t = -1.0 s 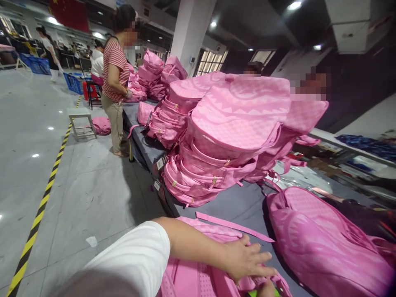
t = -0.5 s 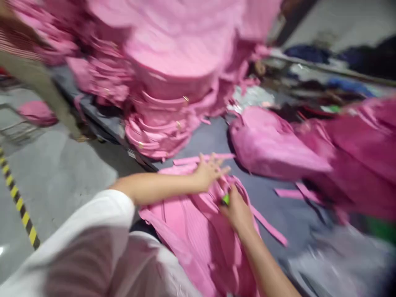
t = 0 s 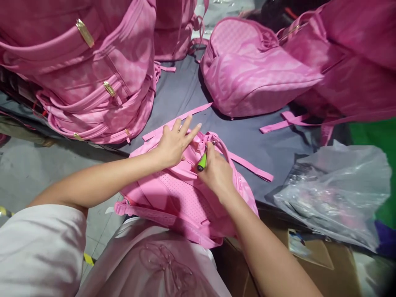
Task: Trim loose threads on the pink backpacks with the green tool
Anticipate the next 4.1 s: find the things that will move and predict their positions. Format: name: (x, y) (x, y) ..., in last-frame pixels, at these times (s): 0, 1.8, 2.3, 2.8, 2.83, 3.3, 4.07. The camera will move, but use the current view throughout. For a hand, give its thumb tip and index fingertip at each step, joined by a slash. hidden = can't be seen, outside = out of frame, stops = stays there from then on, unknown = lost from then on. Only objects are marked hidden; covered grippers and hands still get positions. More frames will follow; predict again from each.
pink backpack: (186, 191) (164, 168) (162, 176) (172, 189) (174, 191) (188, 194) (185, 190)
green corded trimming tool: (202, 162) hidden hidden (199, 184) (199, 184) (180, 174) (174, 170)
left hand: (183, 156)/(200, 125) (189, 148)/(199, 125) (165, 159)/(183, 127) (163, 150)/(181, 129) (162, 150)/(181, 130) (156, 151)/(171, 124) (155, 150)/(172, 123)

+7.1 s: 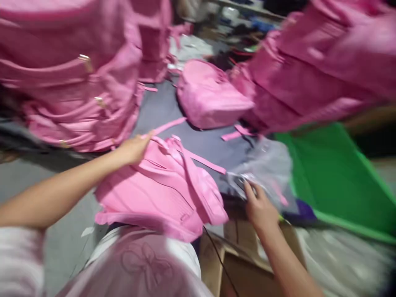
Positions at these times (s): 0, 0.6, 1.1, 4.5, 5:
pink backpack: (161, 190) (169, 188) (163, 189) (234, 77) (234, 77)
pink backpack: (65, 41) (65, 41) (65, 41) hidden (149, 126)
green corded trimming tool: (280, 219) (222, 198) (192, 170) hidden hidden
small black card: (241, 182) (196, 183) (171, 161) hidden hidden
left hand: (144, 154)/(155, 132) (193, 180)/(193, 183) (148, 171)/(137, 152) unknown
right hand: (253, 198)/(247, 184) (205, 187)/(202, 183) (182, 166)/(173, 163) unknown

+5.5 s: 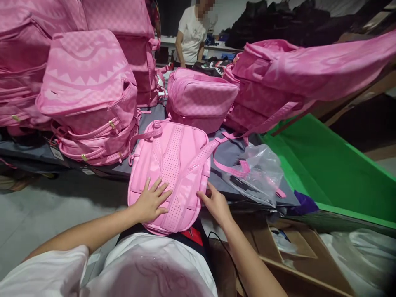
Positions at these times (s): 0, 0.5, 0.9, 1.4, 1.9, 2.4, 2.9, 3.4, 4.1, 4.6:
pink backpack: (170, 173) (173, 172) (171, 172) (170, 173) (170, 162) (170, 160) (169, 159) (169, 159) (169, 170) (180, 206)
green corded trimming tool: hidden (238, 213) (231, 200) (222, 184) (214, 170) (222, 168) (214, 169) (213, 167) (214, 173) (191, 189)
left hand: (170, 213)/(172, 193) (168, 186)/(164, 185) (205, 167)/(198, 161) (197, 147)/(191, 138) (191, 161)/(189, 162) (193, 161)/(189, 165) (192, 161)/(188, 166) (192, 160)/(189, 166) (186, 154)/(185, 152) (172, 173)/(163, 176)
right hand: (201, 190)/(203, 182) (199, 190)/(203, 187) (196, 193)/(206, 183) (203, 194)/(204, 187) (204, 159)/(203, 158) (203, 163)/(205, 167) (198, 164)/(199, 168) (197, 164)/(199, 167) (200, 167)/(200, 167) (182, 179)/(174, 172)

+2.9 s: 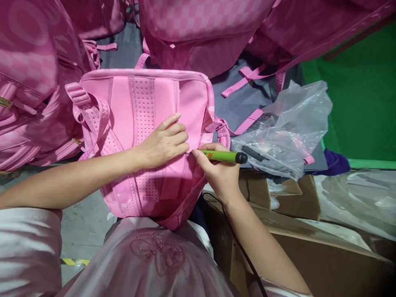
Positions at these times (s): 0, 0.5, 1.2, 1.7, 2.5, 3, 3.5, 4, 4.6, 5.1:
pink backpack: (148, 144) (149, 143) (150, 164) (160, 262) (159, 205) (154, 196) (152, 191) (151, 191) (150, 190) (149, 188)
green corded trimming tool: (222, 156) (220, 153) (222, 165) (178, 237) (165, 201) (167, 169) (162, 164) (158, 164) (160, 165) (163, 165)
left hand: (185, 144)/(180, 148) (185, 143)/(181, 147) (175, 131)/(174, 128) (140, 205)/(127, 204) (144, 156)/(152, 115) (146, 150)/(152, 114) (143, 146)/(152, 113) (145, 143)/(153, 115) (141, 139)/(152, 115) (140, 139)/(151, 114)
right hand: (195, 151)/(197, 153) (193, 149)/(197, 153) (198, 158)/(198, 154) (158, 215)/(139, 210) (148, 193)/(143, 179) (149, 172)/(147, 162) (153, 170)/(148, 162) (150, 170)/(144, 164) (157, 169)/(145, 165) (154, 167)/(148, 164)

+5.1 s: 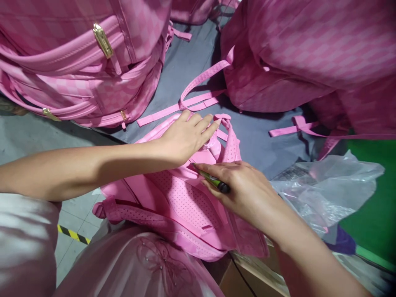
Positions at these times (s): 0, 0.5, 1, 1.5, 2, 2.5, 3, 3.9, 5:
pink backpack: (183, 194) (182, 199) (184, 202) (196, 216) (199, 211) (196, 206) (192, 201) (192, 202) (168, 195)
green corded trimming tool: (213, 180) (207, 178) (204, 176) (178, 183) (183, 178) (170, 171) (166, 169) (163, 166) hidden
left hand: (195, 141)/(218, 122) (196, 141)/(218, 121) (191, 149)/(218, 120) (148, 155)/(182, 111) (146, 146)/(180, 111) (144, 143)/(163, 101) (144, 143)/(161, 105) (145, 145)/(161, 105) (151, 137)/(164, 103)
right hand: (202, 177)/(193, 170) (200, 176)/(193, 172) (200, 174)/(192, 166) (171, 180)/(163, 172) (176, 175)/(168, 165) (160, 168)/(154, 158) (157, 166)/(152, 155) (155, 165)/(149, 156) (285, 195)/(288, 195)

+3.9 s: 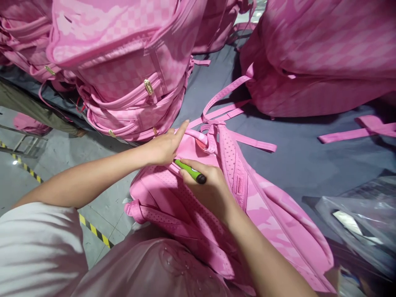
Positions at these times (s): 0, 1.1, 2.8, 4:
pink backpack: (223, 210) (189, 198) (205, 217) (189, 197)
green corded trimming tool: (191, 172) hidden (211, 162) (243, 194)
small black card: hidden (359, 211) (197, 160) hidden
left hand: (174, 154)/(187, 121) (179, 147)/(190, 120) (166, 164)/(162, 150) (174, 170)/(174, 155)
right hand: (184, 170)/(178, 163) (366, 223)/(374, 223) (214, 161)/(203, 160) (245, 198)/(235, 199)

